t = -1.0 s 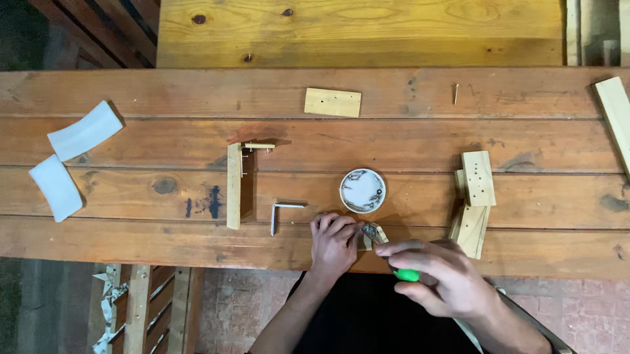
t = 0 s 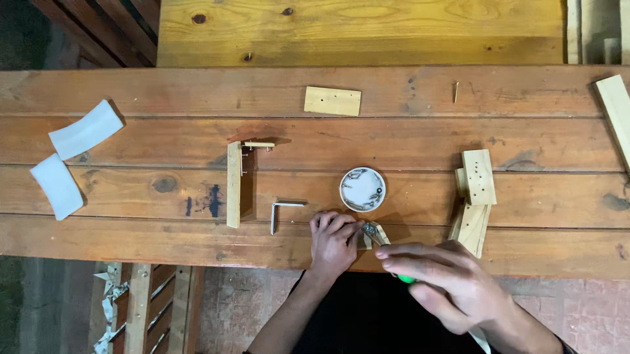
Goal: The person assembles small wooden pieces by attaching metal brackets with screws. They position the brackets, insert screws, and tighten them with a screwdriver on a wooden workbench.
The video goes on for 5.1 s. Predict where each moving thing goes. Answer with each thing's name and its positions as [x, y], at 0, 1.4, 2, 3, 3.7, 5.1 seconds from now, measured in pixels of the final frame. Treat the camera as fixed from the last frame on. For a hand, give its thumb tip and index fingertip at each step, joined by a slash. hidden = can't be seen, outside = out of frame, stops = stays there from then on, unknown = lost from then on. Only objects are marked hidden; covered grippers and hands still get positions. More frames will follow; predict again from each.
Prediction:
screwdriver with green and black handle: [387, 254] [385, 252] [382, 255] [385, 252] [387, 243] [385, 240]
right hand: [418, 293]/[383, 266] [388, 288]/[386, 261] [386, 286]/[382, 268] [381, 284]/[392, 258] [379, 258]/[395, 247] [388, 258]/[394, 238]

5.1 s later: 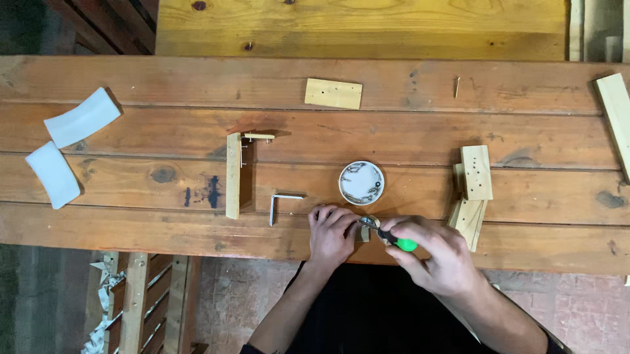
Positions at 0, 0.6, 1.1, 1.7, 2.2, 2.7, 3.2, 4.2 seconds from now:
screwdriver with green and black handle: [384, 234] [411, 235] [420, 209] [401, 201] stops
small wooden assembly with metal bracket: [364, 227] [367, 229] [370, 230] [370, 230] [366, 232] [359, 239] [365, 238] [323, 196]
left hand: [359, 223]/[360, 220] [360, 225]/[358, 218] [362, 224]/[360, 220] [362, 226]/[361, 222] [364, 244]/[363, 222] [350, 242]/[339, 211] [349, 243]/[344, 232] [304, 212]/[297, 207]
right hand: [386, 251]/[393, 232] [412, 265]/[432, 238] [410, 253]/[427, 235] [388, 257]/[391, 226] [367, 255]/[379, 231] [363, 264]/[373, 243] [374, 261]/[386, 240] [343, 203]/[343, 186]

